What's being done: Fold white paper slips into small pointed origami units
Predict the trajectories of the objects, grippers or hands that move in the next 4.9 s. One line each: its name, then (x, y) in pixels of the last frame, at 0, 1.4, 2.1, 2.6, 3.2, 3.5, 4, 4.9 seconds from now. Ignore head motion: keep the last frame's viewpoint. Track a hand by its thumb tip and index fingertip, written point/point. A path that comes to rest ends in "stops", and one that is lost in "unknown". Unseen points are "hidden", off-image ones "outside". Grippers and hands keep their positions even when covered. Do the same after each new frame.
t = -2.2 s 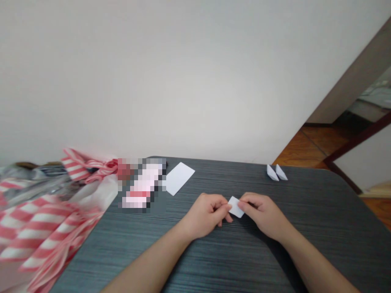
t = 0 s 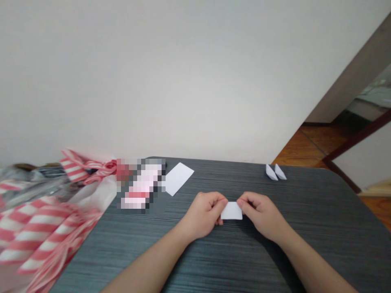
left hand: (228, 202)/(227, 216) (231, 210)/(230, 221) (232, 205)/(233, 217) (230, 199)/(232, 213) (230, 201)/(230, 216) (229, 201)/(229, 215) (232, 202)/(231, 218) (232, 204)/(229, 217)
right hand: (239, 202)/(242, 212) (237, 206)/(240, 215) (237, 203)/(241, 214) (233, 219)/(233, 215) (232, 221)/(232, 215) (232, 221)/(231, 214) (236, 206)/(235, 213) (236, 208)/(237, 190)

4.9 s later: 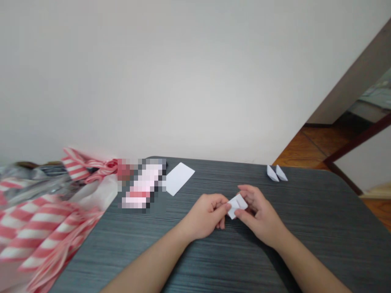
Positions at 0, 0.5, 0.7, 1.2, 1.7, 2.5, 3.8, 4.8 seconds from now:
right hand: (237, 209)/(238, 191) (236, 206)/(233, 196) (236, 206)/(235, 208) (237, 205)/(240, 214) (237, 205)/(239, 217) (233, 211)/(235, 221) (234, 209)/(238, 219) (235, 210)/(240, 220)

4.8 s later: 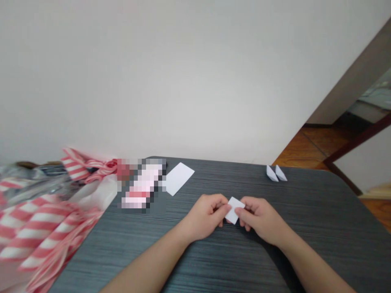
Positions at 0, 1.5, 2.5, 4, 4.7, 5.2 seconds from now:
folded white paper slip: (234, 210) (230, 211) (228, 210) (230, 209) (229, 210) (226, 206)
left hand: (232, 207)/(229, 217) (231, 202)/(229, 209) (233, 207)/(231, 209) (232, 205)/(231, 210) (230, 205)/(230, 211) (235, 213)/(234, 210)
right hand: (235, 210)/(240, 220) (241, 210)/(232, 209) (235, 211)/(237, 215) (236, 208)/(238, 218) (236, 208)/(240, 220) (235, 207)/(236, 219)

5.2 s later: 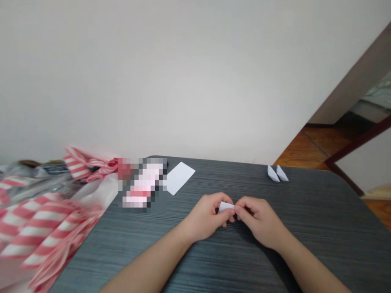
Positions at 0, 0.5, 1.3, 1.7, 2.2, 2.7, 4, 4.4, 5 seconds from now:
folded white paper slip: (227, 207) (227, 207) (229, 205) (231, 204) (231, 204) (232, 204) (234, 212) (231, 207) (233, 212)
left hand: (235, 213)/(234, 210) (234, 213)/(234, 215) (234, 210)/(232, 218) (233, 209)/(232, 216) (233, 208)/(230, 222) (233, 209)/(233, 222) (235, 214)/(236, 220) (234, 210)/(235, 210) (233, 211)/(226, 221)
right hand: (236, 208)/(237, 219) (236, 208)/(237, 219) (238, 206)/(240, 217) (237, 208)/(237, 219) (236, 208)/(234, 213) (237, 207)/(239, 217) (237, 207)/(235, 210) (237, 205)/(237, 209) (236, 207)/(239, 211)

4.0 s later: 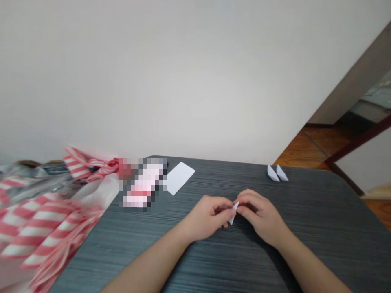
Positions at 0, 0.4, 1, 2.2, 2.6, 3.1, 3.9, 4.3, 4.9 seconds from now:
left hand: (235, 213)/(236, 220) (234, 210)/(235, 210) (233, 211)/(227, 221) (232, 208)/(231, 217) (230, 205)/(231, 215) (231, 203)/(232, 219) (231, 204)/(231, 214) (230, 201)/(227, 215) (231, 204)/(225, 219)
right hand: (237, 207)/(235, 210) (237, 205)/(237, 209) (236, 206)/(239, 211) (233, 213)/(241, 224) (233, 216)/(236, 225) (236, 210)/(240, 220) (236, 207)/(241, 221) (234, 219)/(234, 209) (235, 213)/(235, 218)

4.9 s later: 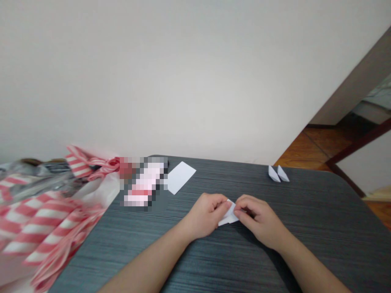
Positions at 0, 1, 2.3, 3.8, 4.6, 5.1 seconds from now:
folded white paper slip: (230, 213) (233, 209) (234, 206) (237, 204) (238, 192) (228, 195)
left hand: (232, 203)/(225, 219) (232, 205)/(236, 209) (232, 207)/(229, 220) (230, 202)/(226, 217) (227, 194)/(222, 201) (231, 201)/(229, 213)
right hand: (236, 212)/(236, 217) (236, 208)/(240, 220) (236, 210)/(239, 217) (241, 204)/(246, 218) (245, 194)/(243, 206) (233, 217)/(225, 203)

